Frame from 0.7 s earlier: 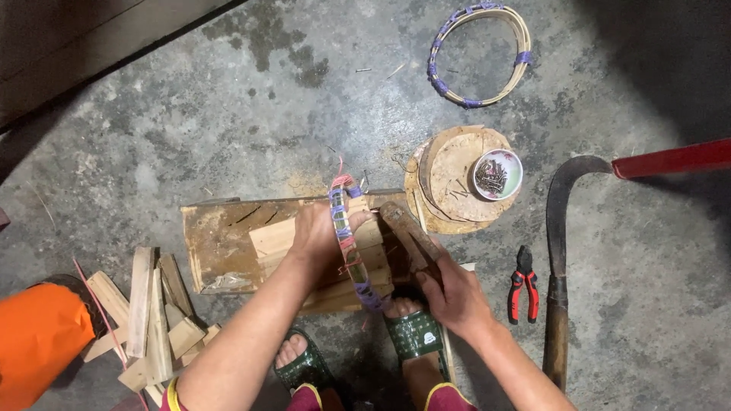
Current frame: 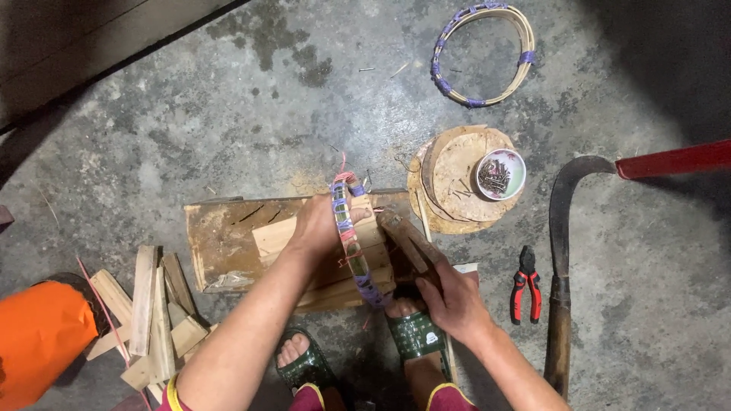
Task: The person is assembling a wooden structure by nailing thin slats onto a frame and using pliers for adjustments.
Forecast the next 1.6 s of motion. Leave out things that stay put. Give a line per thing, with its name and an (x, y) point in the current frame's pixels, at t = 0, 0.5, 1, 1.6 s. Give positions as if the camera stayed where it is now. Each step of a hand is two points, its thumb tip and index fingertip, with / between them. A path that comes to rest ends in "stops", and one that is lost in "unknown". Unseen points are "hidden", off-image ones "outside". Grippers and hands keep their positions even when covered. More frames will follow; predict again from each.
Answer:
wooden-handled hammer: (410, 243) (408, 241) (394, 239) (386, 238)
left hand: (370, 210)/(347, 220) (362, 207)/(350, 216) (371, 213)/(359, 215) (363, 204)/(364, 195)
right hand: (424, 281)/(419, 266) (419, 273)/(419, 268) (400, 268)/(402, 245) (405, 259)/(394, 243)

